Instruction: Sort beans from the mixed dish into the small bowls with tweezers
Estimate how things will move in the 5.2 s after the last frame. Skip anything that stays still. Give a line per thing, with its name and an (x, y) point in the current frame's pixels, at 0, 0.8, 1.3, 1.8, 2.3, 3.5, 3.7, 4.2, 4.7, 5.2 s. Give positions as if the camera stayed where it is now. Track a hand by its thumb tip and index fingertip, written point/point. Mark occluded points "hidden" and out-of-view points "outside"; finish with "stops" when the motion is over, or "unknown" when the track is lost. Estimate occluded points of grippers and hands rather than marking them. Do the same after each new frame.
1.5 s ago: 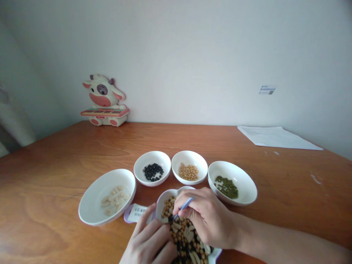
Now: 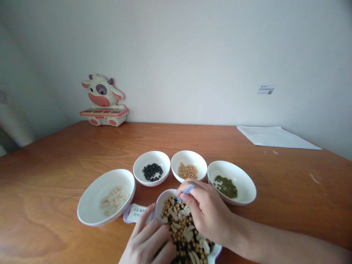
light purple tweezers: (186, 192) (183, 213) (184, 206) (185, 203) (186, 201) (185, 193) stops
right hand: (183, 191)/(180, 202) (178, 215)/(178, 228) (181, 212)/(180, 225) (181, 205)/(178, 217) (182, 204)/(180, 218) (183, 194)/(180, 203) stops

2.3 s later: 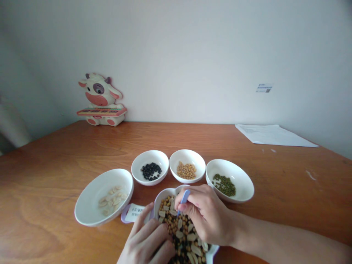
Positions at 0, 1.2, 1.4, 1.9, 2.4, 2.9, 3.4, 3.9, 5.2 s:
light purple tweezers: (184, 200) (184, 192) (184, 192) (184, 191) (184, 191) (185, 191) (167, 155) (182, 189) (180, 192)
right hand: (180, 203)/(178, 217) (181, 193)/(179, 202) (182, 194)/(179, 203) (181, 192)/(180, 203) (181, 193)/(180, 204) (182, 191)/(180, 203) (163, 156)/(159, 161) (177, 191)/(174, 200) (177, 193)/(173, 202)

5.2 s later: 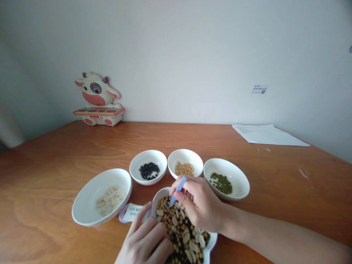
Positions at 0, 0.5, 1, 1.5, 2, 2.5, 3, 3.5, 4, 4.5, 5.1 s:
light purple tweezers: (178, 191) (175, 194) (176, 190) (200, 148) (192, 162) (178, 188) (174, 198) (173, 198) (175, 199) (177, 196) (196, 153)
right hand: (175, 191)/(171, 200) (172, 195)/(168, 204) (175, 189)/(171, 199) (197, 148)/(193, 153) (188, 163)/(185, 170) (176, 189)/(172, 198) (172, 198)/(163, 206) (170, 198)/(163, 206) (172, 198)/(164, 209) (177, 193)/(168, 201) (194, 154)/(188, 159)

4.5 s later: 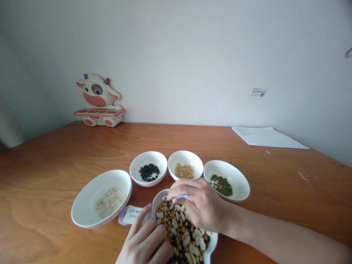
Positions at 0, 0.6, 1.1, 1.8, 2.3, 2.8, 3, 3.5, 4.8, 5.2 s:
light purple tweezers: (178, 197) (197, 154) (175, 192) (173, 202) (172, 201) (175, 200) (178, 204) (200, 155) (174, 205) (175, 204)
right hand: (178, 194)/(168, 202) (194, 155)/(189, 161) (172, 193)/(166, 204) (167, 203)/(159, 211) (169, 202)/(161, 211) (172, 201)/(164, 211) (174, 206)/(166, 215) (197, 156)/(192, 162) (169, 205)/(161, 212) (172, 203)/(161, 211)

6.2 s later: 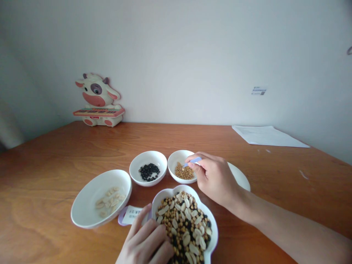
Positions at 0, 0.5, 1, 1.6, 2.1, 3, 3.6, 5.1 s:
light purple tweezers: (193, 161) (176, 200) (180, 203) (177, 212) (177, 210) (179, 209) (177, 207) (182, 199)
left hand: (173, 254)/(165, 260) (174, 255)/(165, 258) (169, 250)/(166, 259) (171, 257)/(165, 263) (170, 254)/(165, 261) (174, 260)/(165, 261) (173, 259)/(164, 263) (167, 250)/(167, 259)
right hand: (192, 162)/(186, 168) (173, 202)/(170, 212) (176, 207)/(176, 218) (174, 217)/(173, 227) (174, 214)/(172, 226) (176, 216)/(175, 225) (173, 213)/(171, 223) (181, 205)/(184, 218)

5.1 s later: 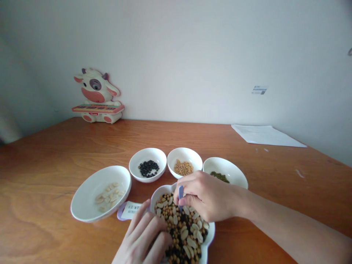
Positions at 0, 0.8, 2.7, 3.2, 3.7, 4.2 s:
light purple tweezers: (181, 195) (176, 208) (216, 152) (197, 147) (173, 161) (178, 183)
left hand: (166, 243)/(166, 252) (167, 246)/(160, 262) unknown
right hand: (180, 201)/(182, 213) (174, 213)/(173, 223) (216, 151)/(219, 160) (193, 147)/(190, 153) (169, 161)/(164, 165) (176, 186)/(173, 193)

